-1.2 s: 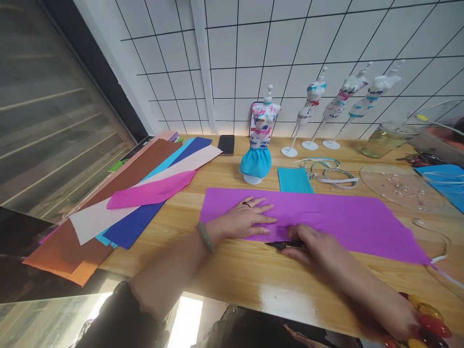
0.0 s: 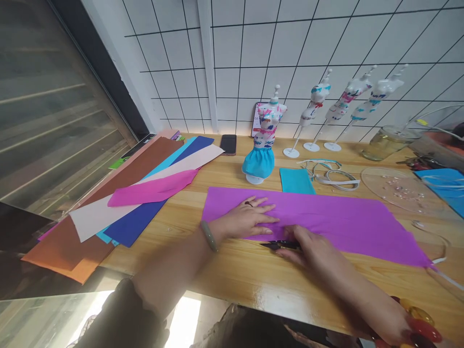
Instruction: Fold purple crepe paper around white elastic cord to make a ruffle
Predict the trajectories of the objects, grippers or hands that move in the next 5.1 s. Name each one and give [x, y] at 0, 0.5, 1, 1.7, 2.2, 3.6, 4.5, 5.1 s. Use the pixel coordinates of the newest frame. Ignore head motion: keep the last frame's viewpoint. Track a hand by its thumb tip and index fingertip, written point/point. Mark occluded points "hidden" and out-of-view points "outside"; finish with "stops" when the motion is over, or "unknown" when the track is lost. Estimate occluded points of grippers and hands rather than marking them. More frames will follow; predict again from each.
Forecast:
purple crepe paper sheet: [306, 218] [305, 217] [304, 217] [303, 217] [303, 216] [296, 217] [301, 203] [310, 202]
black thread snips: [279, 246] [277, 245] [273, 244] [270, 244] [269, 245] [396, 209] [391, 172] [341, 229]
right hand: [281, 249]/[283, 238] [278, 248]/[281, 239] [274, 247]/[277, 239] [270, 247]/[274, 239] [270, 249]/[274, 240] [384, 218]/[390, 211] [383, 179]/[377, 169] [350, 237]/[337, 234]

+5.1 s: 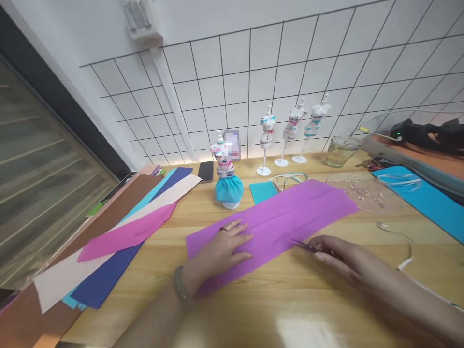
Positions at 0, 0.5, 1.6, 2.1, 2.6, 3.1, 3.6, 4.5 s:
black thread snips: [307, 247] [287, 272] [277, 271] [272, 268] [284, 271] [287, 265] [287, 262] [270, 268]
left hand: [252, 258]/[255, 238] [245, 244]/[243, 235] [241, 238]/[241, 241] [241, 240]/[243, 240] [241, 238]/[243, 241] [241, 239]/[243, 242] [241, 238]/[243, 241] [249, 269]/[250, 234]
right hand: [314, 256]/[306, 253] [291, 279]/[290, 272] [280, 279]/[274, 265] [274, 273]/[275, 264] [289, 279]/[282, 263] [289, 273]/[285, 258] [291, 273]/[285, 255] [271, 274]/[270, 260]

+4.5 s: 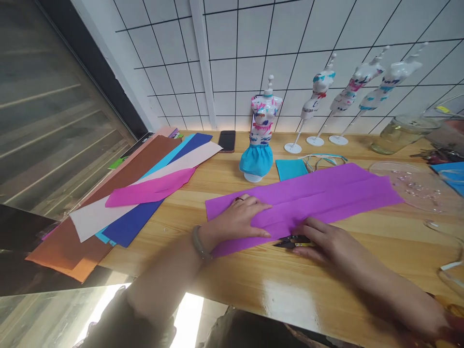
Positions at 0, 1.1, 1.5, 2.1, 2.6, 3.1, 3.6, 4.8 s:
black thread snips: [292, 243] [282, 243] [281, 242] [282, 243] [275, 242] [277, 243] [274, 242] [268, 244]
left hand: [273, 240]/[276, 208] [266, 242]/[270, 217] [265, 243]/[270, 217] [264, 237]/[271, 215] stops
right hand: [295, 248]/[292, 236] [283, 249]/[283, 236] [281, 249]/[281, 237] [280, 249]/[282, 238] [276, 249]/[279, 239] [275, 250]/[279, 239] [273, 249]/[278, 239] [268, 250]/[270, 237]

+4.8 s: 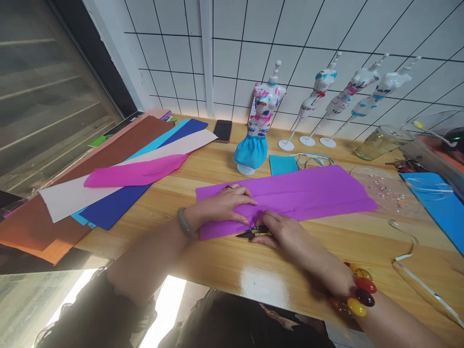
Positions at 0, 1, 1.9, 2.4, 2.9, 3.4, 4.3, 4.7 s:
black thread snips: [254, 233] [253, 232] [249, 233] [250, 236] [250, 236] [245, 236] stops
left hand: [251, 227]/[260, 206] [250, 225]/[261, 206] [251, 225]/[260, 206] [241, 227]/[252, 217] [228, 232]/[240, 217] [228, 233]/[239, 218] [227, 231]/[239, 218] [227, 227]/[238, 216]
right hand: [254, 239]/[257, 227] [251, 239]/[258, 231] [248, 239]/[253, 230] [249, 242]/[253, 231] [249, 242]/[253, 230] [245, 243]/[250, 232] [244, 243]/[251, 233] [240, 245]/[249, 234]

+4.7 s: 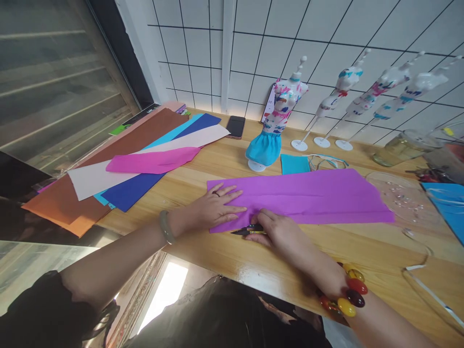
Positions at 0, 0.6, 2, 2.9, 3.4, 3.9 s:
purple crepe paper sheet: [297, 198] [297, 199] [285, 194] [284, 193] [286, 194] hidden
black thread snips: [249, 231] [248, 231] [245, 231] [242, 231] [239, 233] [235, 234]
right hand: [247, 237]/[256, 228] [247, 237]/[254, 228] [243, 237]/[251, 228] [240, 238]/[248, 228] [238, 237]/[248, 230] [233, 240]/[242, 229]

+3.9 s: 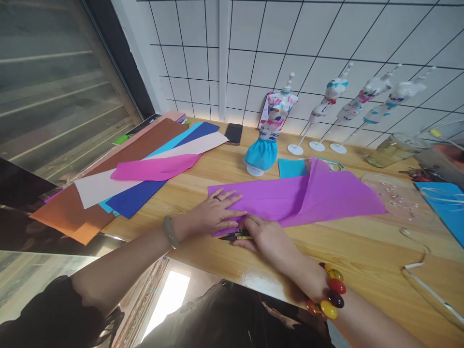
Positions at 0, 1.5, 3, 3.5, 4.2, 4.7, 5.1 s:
purple crepe paper sheet: hidden [282, 197] [285, 197] [296, 201] [306, 200] [309, 199] [368, 208]
black thread snips: [236, 237] [232, 237] [227, 239] [253, 255] [359, 259] [369, 259] [391, 263]
narrow purple crepe paper strip: hidden [309, 201] [310, 203] [314, 206] [298, 203] [297, 203] [316, 209]
right hand: [234, 243]/[243, 232] [230, 244]/[239, 233] [224, 245]/[232, 235] [251, 265]/[257, 253] [366, 269]/[362, 261] [370, 267]/[365, 254] [378, 263]/[366, 242]

